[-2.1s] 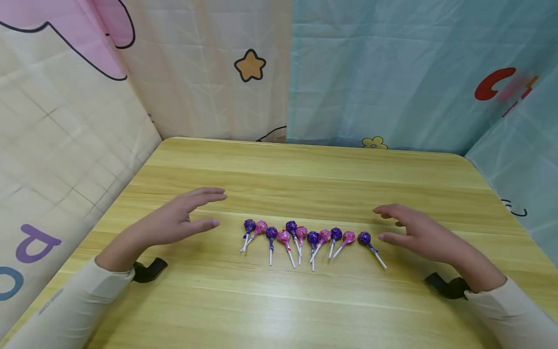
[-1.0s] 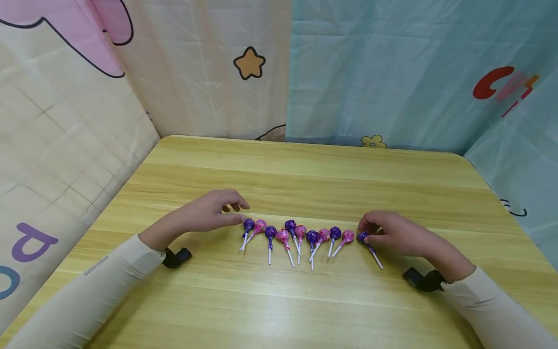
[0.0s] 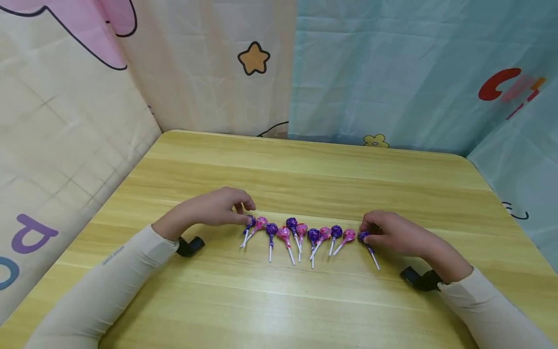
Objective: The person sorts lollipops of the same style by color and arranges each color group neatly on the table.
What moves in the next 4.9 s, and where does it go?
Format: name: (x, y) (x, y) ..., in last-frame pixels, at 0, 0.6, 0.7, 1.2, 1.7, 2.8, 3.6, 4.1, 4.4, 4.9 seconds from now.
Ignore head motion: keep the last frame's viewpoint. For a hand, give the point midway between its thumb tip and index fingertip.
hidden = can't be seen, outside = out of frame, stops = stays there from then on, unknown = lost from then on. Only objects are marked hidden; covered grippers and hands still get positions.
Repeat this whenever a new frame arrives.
purple lollipop: (248, 228) (248, 226) (248, 223) (249, 206) (261, 181) (270, 170) stops
left hand: (250, 218) (248, 223) (248, 221) (251, 204) (262, 177) (270, 164) stops

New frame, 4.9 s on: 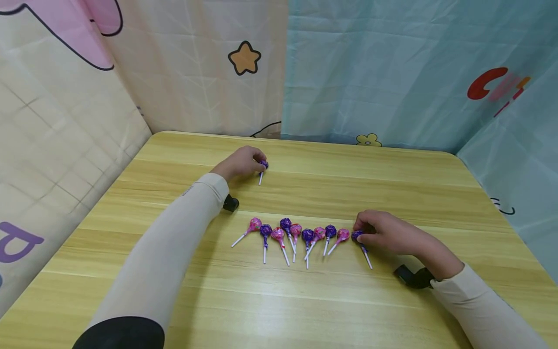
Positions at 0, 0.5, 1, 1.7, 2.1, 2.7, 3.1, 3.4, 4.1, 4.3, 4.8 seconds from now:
left hand: (263, 165) (263, 164) (263, 163) (262, 166) (262, 164) (262, 165) (261, 166) (262, 174) (255, 224) stops

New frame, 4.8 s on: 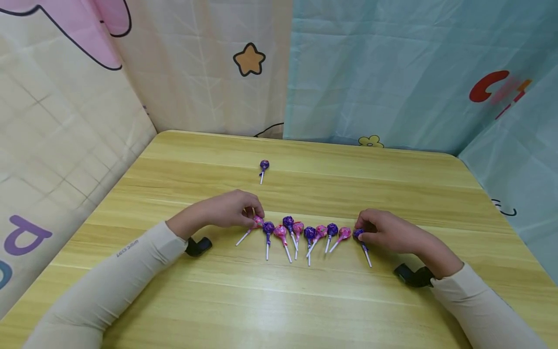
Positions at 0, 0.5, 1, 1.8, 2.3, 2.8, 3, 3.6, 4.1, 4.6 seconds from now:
purple lollipop: (362, 241) (361, 226) (337, 193) (290, 166) (274, 167) stops
right hand: (357, 236) (358, 220) (334, 188) (287, 159) (275, 161) (273, 163) (272, 163) (271, 164) (271, 163) (278, 156)

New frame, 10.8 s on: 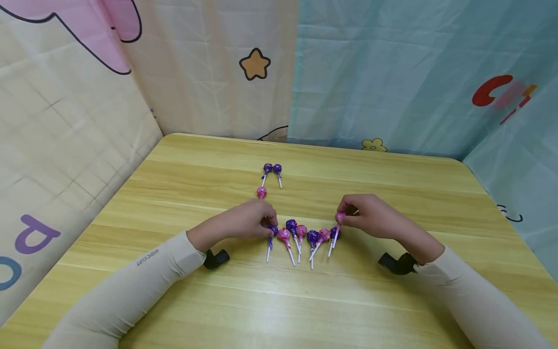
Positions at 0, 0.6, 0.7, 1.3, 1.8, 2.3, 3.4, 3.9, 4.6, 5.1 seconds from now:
pink lollipop: (338, 225) (296, 194) (291, 191) (276, 189) (272, 193) stops
right hand: (336, 220) (293, 189) (289, 186) (273, 184) (269, 191) (269, 191) (269, 192) (271, 188) (302, 204) (321, 226)

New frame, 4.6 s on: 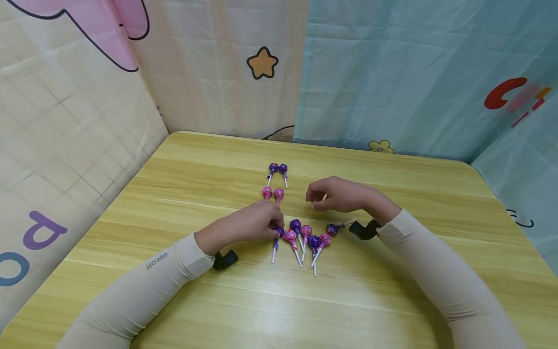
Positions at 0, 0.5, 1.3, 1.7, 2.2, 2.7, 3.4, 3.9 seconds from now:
purple lollipop: (277, 238) (278, 238) (278, 238) (278, 239) (278, 238) (281, 200) (294, 168) (295, 171)
purple lollipop: (336, 229) (336, 229) (341, 238) (344, 242) (345, 241) (348, 239) stops
left hand: (278, 236) (277, 236) (278, 236) (278, 236) (278, 235) (281, 197) (295, 163) (295, 167)
right hand: (309, 206) (328, 228) (332, 235) stops

